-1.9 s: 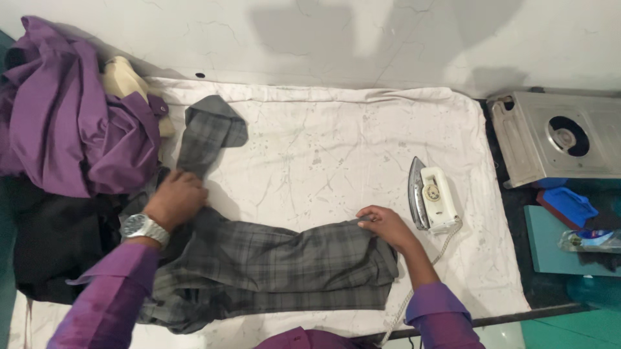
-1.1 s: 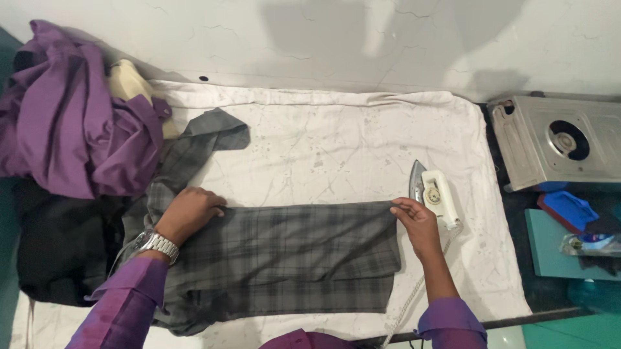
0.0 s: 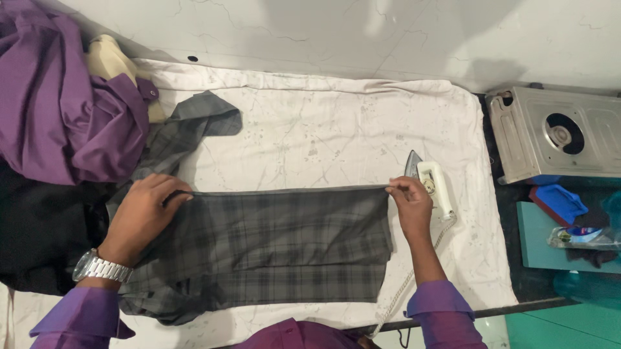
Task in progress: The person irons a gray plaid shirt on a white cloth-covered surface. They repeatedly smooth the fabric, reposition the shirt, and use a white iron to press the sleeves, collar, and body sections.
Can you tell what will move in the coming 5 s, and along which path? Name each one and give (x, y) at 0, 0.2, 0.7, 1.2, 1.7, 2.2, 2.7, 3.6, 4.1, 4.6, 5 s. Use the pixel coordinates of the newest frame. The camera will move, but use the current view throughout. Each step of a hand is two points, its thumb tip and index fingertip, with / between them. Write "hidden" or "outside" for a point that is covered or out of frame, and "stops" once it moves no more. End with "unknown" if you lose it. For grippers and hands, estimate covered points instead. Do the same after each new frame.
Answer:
gray plaid shirt: (247, 242) (247, 241) (250, 248) (252, 228) (254, 229) (245, 231) (250, 227) stops
left hand: (188, 198)/(187, 192) (180, 202)/(177, 190) (200, 199)/(192, 193) (203, 151)/(195, 147) (200, 134)/(186, 122) (163, 116)/(147, 104) (218, 156)/(216, 144) (206, 154)/(202, 152) (201, 152)/(196, 150) (207, 148)/(207, 145) (251, 174)/(248, 158)
right hand: (389, 188)/(392, 184) (403, 193)/(408, 194) (382, 200)/(382, 199) (370, 163)/(372, 162) (373, 182)/(386, 171) (370, 217)/(387, 196) (376, 222)/(383, 220) (371, 163)/(374, 163) (383, 170)/(387, 171) (368, 153)/(375, 151) (375, 176)/(387, 166)

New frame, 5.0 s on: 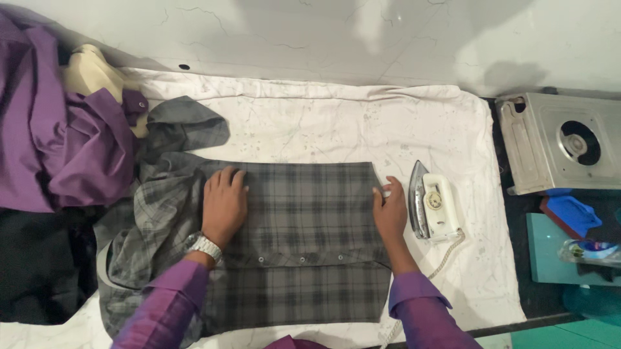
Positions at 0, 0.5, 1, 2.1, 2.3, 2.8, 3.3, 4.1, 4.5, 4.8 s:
white iron: (434, 203) (434, 203) (434, 203) (320, 197) (314, 189) (291, 188) (259, 178) (279, 180) (307, 189) (327, 197)
left hand: (246, 189)/(242, 172) (259, 192)/(249, 170) (260, 193)/(251, 168) (258, 195)/(245, 170) (253, 194)/(242, 169) (240, 194)/(225, 170) (230, 194)/(211, 173) (234, 193)/(222, 167) stops
right hand: (376, 188)/(389, 177) (300, 192)/(300, 175) (355, 189)/(368, 170) (298, 190)/(320, 184) (290, 178)/(313, 176) (264, 184)/(287, 175) (231, 176)/(254, 167) (253, 170)/(280, 170) (286, 177)/(311, 179) (306, 181)/(329, 184)

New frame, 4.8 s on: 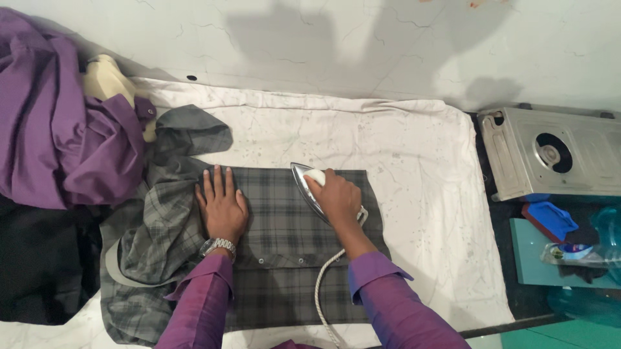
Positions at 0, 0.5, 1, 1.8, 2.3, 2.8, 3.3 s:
white iron: (324, 193) (338, 191) (352, 188) (357, 194) (421, 213) (441, 216) (441, 216)
left hand: (238, 191)/(227, 168) (240, 192)/(229, 169) (240, 192)/(228, 169) (240, 191)/(229, 168) (240, 190)/(228, 165) (194, 170)/(171, 149) (187, 145)/(176, 136)
right hand: (305, 178)/(326, 182) (321, 172)/(342, 179) (339, 170)/(358, 178) (342, 178)/(361, 181) (409, 195)/(429, 195) (366, 187)/(377, 171) (364, 176)/(373, 177)

